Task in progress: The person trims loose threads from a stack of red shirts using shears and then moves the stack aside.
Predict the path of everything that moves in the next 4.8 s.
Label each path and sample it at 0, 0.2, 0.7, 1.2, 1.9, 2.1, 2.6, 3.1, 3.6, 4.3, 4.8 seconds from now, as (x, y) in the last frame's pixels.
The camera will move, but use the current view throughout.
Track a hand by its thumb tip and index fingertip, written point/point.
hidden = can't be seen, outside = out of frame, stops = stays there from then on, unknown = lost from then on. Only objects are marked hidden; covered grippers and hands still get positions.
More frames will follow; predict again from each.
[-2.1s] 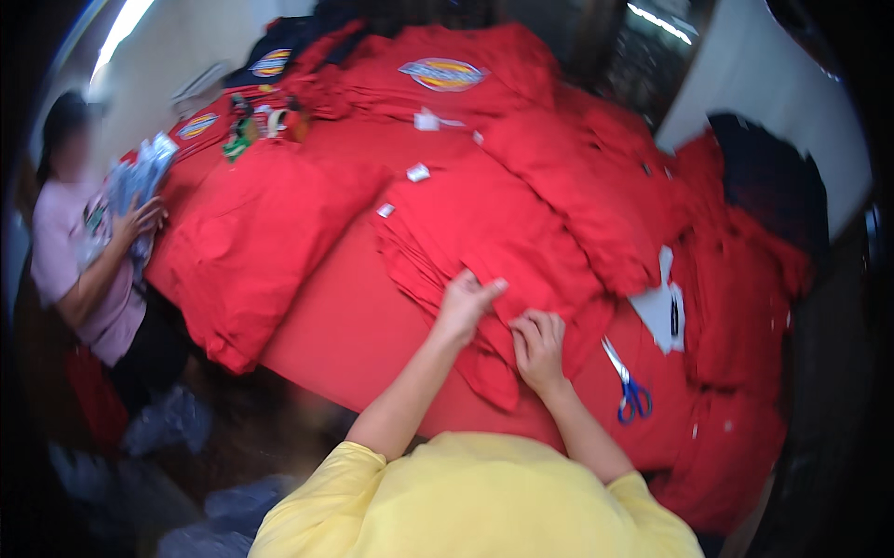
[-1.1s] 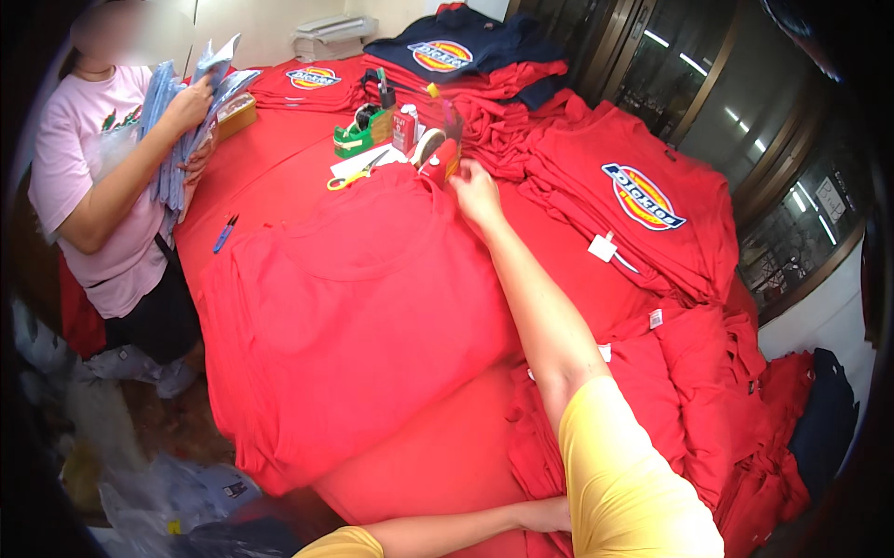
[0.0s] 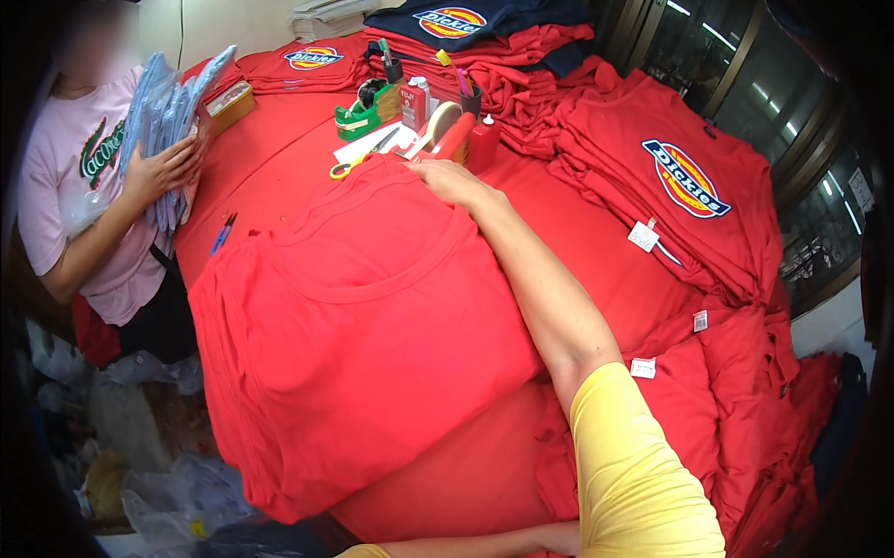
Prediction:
red tape dispenser: (444, 139) (432, 139) (468, 148) stops
small piece of masking tape: hidden hidden hidden hidden (513, 194) (597, 297) (641, 545) (627, 545) (605, 531) hidden hidden
red shirt: (657, 418) (658, 416) (614, 431) (669, 410) (652, 429) (625, 429) (650, 463) (654, 450) (628, 447) (733, 414) (733, 414)
left hand: (613, 553)/(621, 548) (614, 550)/(621, 546) (617, 549)/(619, 547) (618, 547)/(635, 527) (618, 544)/(624, 532) (618, 533)/(622, 525) (636, 548)/(645, 546) outside/(643, 550) (589, 370)/(578, 347) (736, 355)/(723, 298) (638, 509)/(619, 506)
right hand: (407, 175)/(394, 169) (400, 174)/(396, 169) (514, 196)/(474, 183) (487, 159)/(490, 158) (512, 192)/(527, 169) (609, 323)/(624, 269) outside/(669, 547) (637, 556)/(647, 550) outside (748, 530)/(753, 516) outside

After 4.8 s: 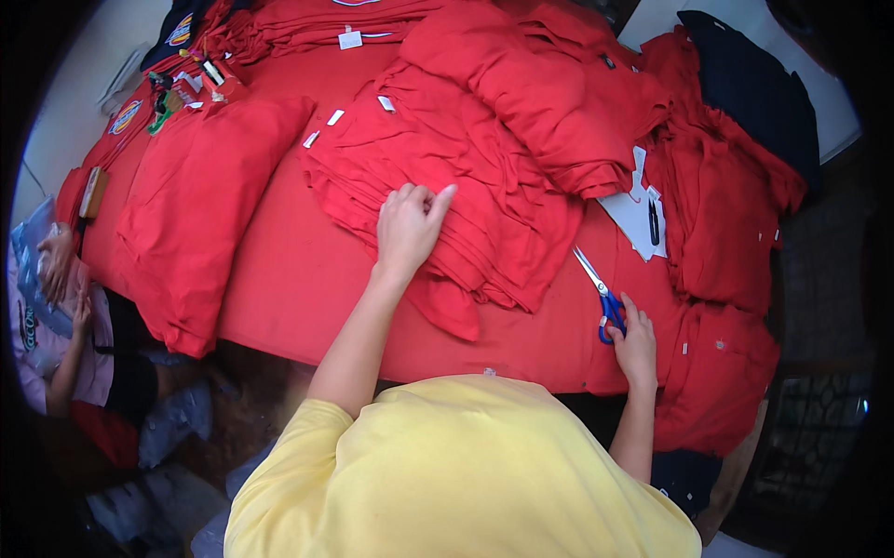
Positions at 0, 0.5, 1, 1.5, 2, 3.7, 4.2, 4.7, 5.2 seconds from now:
blue-handled shears: (603, 294) (610, 300) (608, 295) (608, 295) (608, 295) (604, 287) (541, 285) (521, 273) (564, 243)
red shirt: (440, 181) (454, 174) (449, 162) (455, 180) (432, 172) hidden hidden hidden hidden
red shirt: hidden hidden hidden hidden hidden (474, 187) (466, 186) (469, 171) (459, 177)
left hand: (443, 194)/(426, 203) (363, 163)/(359, 179) (354, 121)/(349, 113) (376, 124)/(373, 110) (303, 139)/(309, 126) (389, 155)/(392, 154) (437, 186)/(408, 207) (475, 215)/(472, 201) (511, 271)/(521, 267)
right hand: (613, 331)/(625, 302) (613, 325)/(624, 307) (501, 263)/(498, 241) (550, 309)/(556, 298) (554, 313)/(559, 304) (602, 322)/(606, 303) (538, 323)/(544, 292) (529, 317)/(544, 274) (533, 290)/(567, 244)

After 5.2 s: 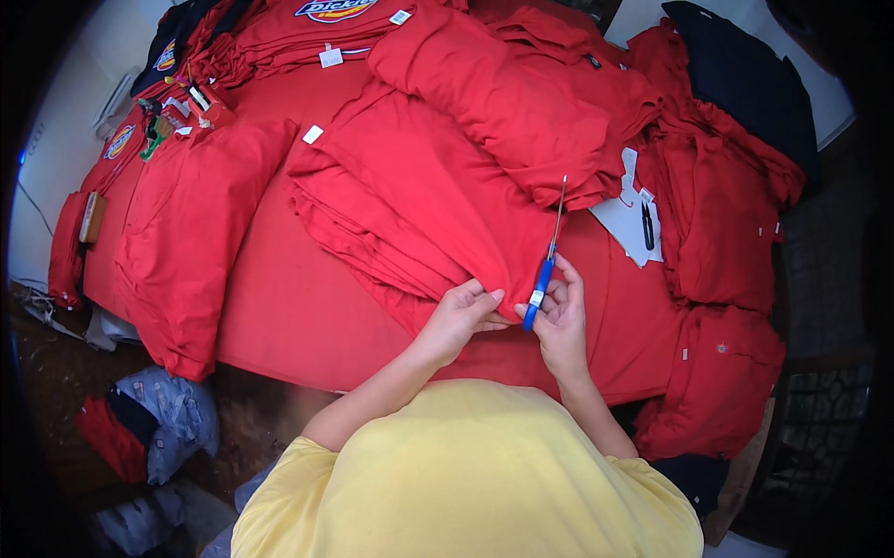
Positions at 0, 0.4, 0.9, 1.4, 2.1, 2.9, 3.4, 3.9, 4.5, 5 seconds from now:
blue-handled shears: (549, 258) (533, 280) (492, 284) (493, 292) (517, 255) (517, 290) (551, 256) (500, 303) (546, 283) (535, 300)
red shirt: (440, 195) (441, 193) (432, 182) (428, 188) (417, 190) (423, 192) (497, 119) stops
left hand: (496, 289)/(507, 285) (431, 237)/(448, 230) (438, 257)/(439, 237) (444, 259)/(443, 242) (488, 286)/(491, 272) (294, 154)/(284, 159) (337, 187)/(331, 162) (275, 140)/(271, 138) (418, 239)/(401, 258) (430, 209)/(433, 199)
right hand: (520, 308)/(553, 258) (527, 327)/(540, 281) (516, 325)/(515, 278) (517, 327)/(511, 285) (515, 304)/(527, 254) (539, 322)/(531, 284) (545, 283)/(565, 242) (510, 336)/(514, 291) (542, 318)/(555, 282) (528, 339)/(542, 299)

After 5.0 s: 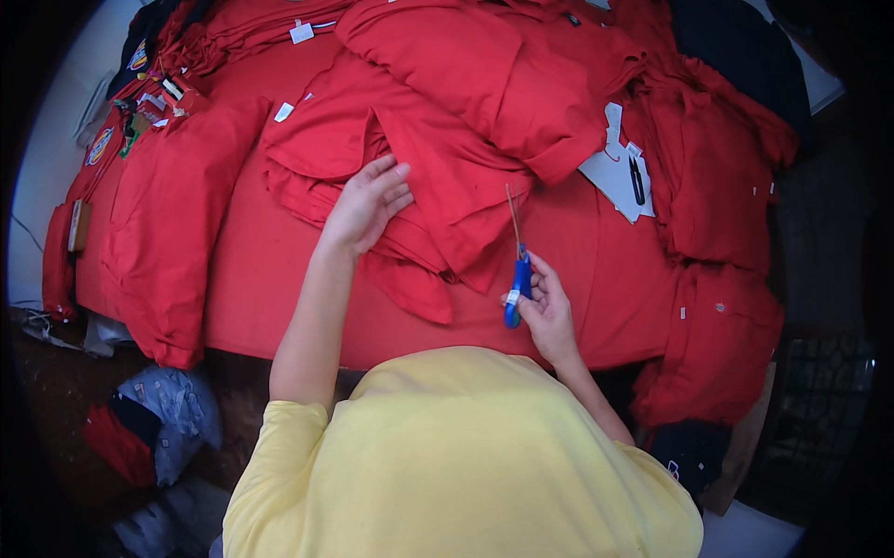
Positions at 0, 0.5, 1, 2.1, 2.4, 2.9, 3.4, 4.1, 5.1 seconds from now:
blue-handled shears: (521, 255) (494, 257) (479, 248) (477, 242) (471, 233) (464, 226) (457, 221) (454, 225) (450, 222)
red shirt: (419, 160) (415, 151) (416, 142) (409, 141) (408, 140) (405, 136) stops
left hand: (403, 166)/(408, 158) (425, 204)/(436, 195) (433, 209)/(438, 192) (431, 207)/(424, 177) (437, 213)/(431, 180) (424, 208)/(420, 175) (421, 208)/(416, 173) (407, 203)/(403, 176) (405, 205)/(396, 171)
right hand: (516, 298)/(528, 255) (502, 301)/(512, 251) (494, 295)/(500, 243) (499, 285)/(495, 241) (494, 275)/(488, 231) (490, 269)/(482, 226) (484, 261)/(477, 215) (479, 265)/(470, 215) (477, 261)/(466, 213)

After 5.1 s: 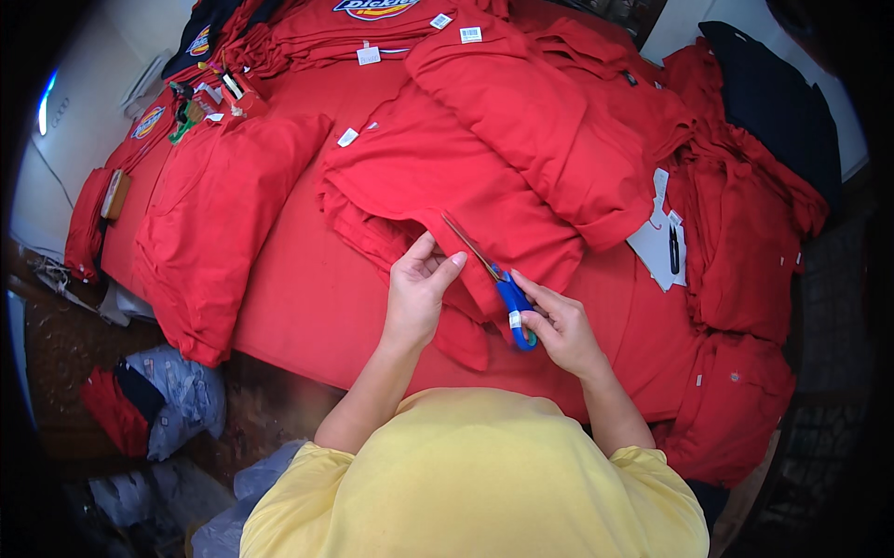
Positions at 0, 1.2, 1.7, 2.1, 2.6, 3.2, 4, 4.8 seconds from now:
blue-handled shears: (500, 278) (479, 266) (472, 255) (466, 252) (459, 243) (522, 235) (442, 328) (643, 197)
red shirt: (461, 184) (454, 182) (450, 181) (449, 180) (447, 181) (454, 190) (466, 215) (528, 141)
left hand: (463, 258)/(457, 222) (443, 245)/(439, 211) (437, 243)/(428, 202) (430, 234)/(422, 196) (428, 236)/(416, 194) (409, 232)/(410, 249) (294, 269)/(275, 281) (394, 144)/(368, 116)
right hand: (520, 318)/(517, 272) (502, 300)/(496, 257) (493, 292)/(487, 248) (492, 286)/(483, 244) (486, 280)/(477, 239) (525, 283)/(533, 238) (467, 362)/(458, 310) (630, 223)/(651, 188)

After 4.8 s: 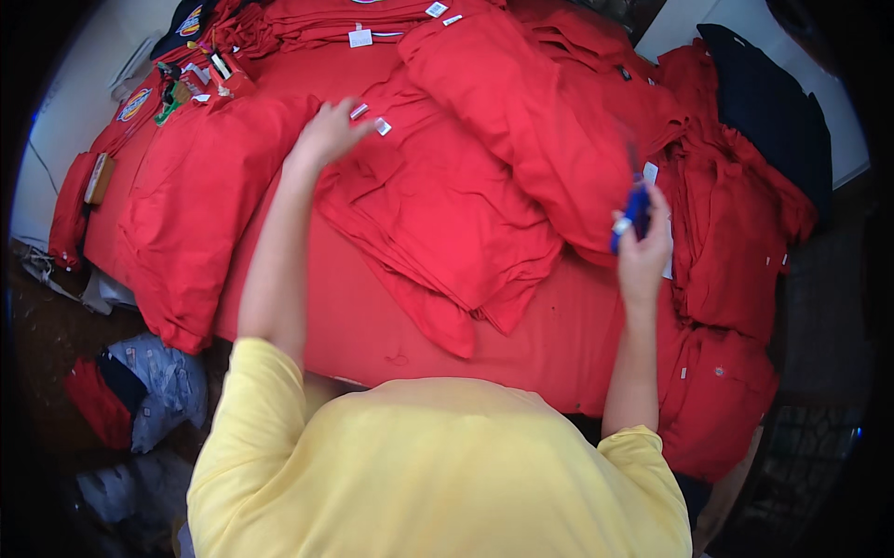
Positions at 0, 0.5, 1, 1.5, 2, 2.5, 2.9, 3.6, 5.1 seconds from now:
blue-handled shears: (637, 188) (578, 127) (529, 229) (516, 319) (697, 189) (483, 266) (512, 298) (626, 276) (467, 249)
red shirt: (447, 202) (435, 199) (427, 195) (442, 195) (548, 96) (529, 118) (529, 118) (529, 118) hidden
red shirt: hidden hidden hidden hidden (439, 184) (434, 182) (446, 199) (453, 191) (499, 96)
left hand: (384, 125)/(359, 97) (303, 115)/(293, 124) (420, 240)/(401, 250) (405, 227)/(398, 231) (379, 227)/(382, 230) (409, 212)/(398, 224) (366, 184)/(365, 202) (331, 141)/(318, 133) (417, 205)/(437, 214)
right hand: (623, 213)/(646, 180) (583, 156)/(597, 124) (536, 258)/(545, 216) (545, 339)/(525, 307) (686, 172)/(687, 164) (495, 299)/(503, 261) (522, 334)/(526, 298) (597, 324)/(610, 277) (502, 274)/(490, 235)

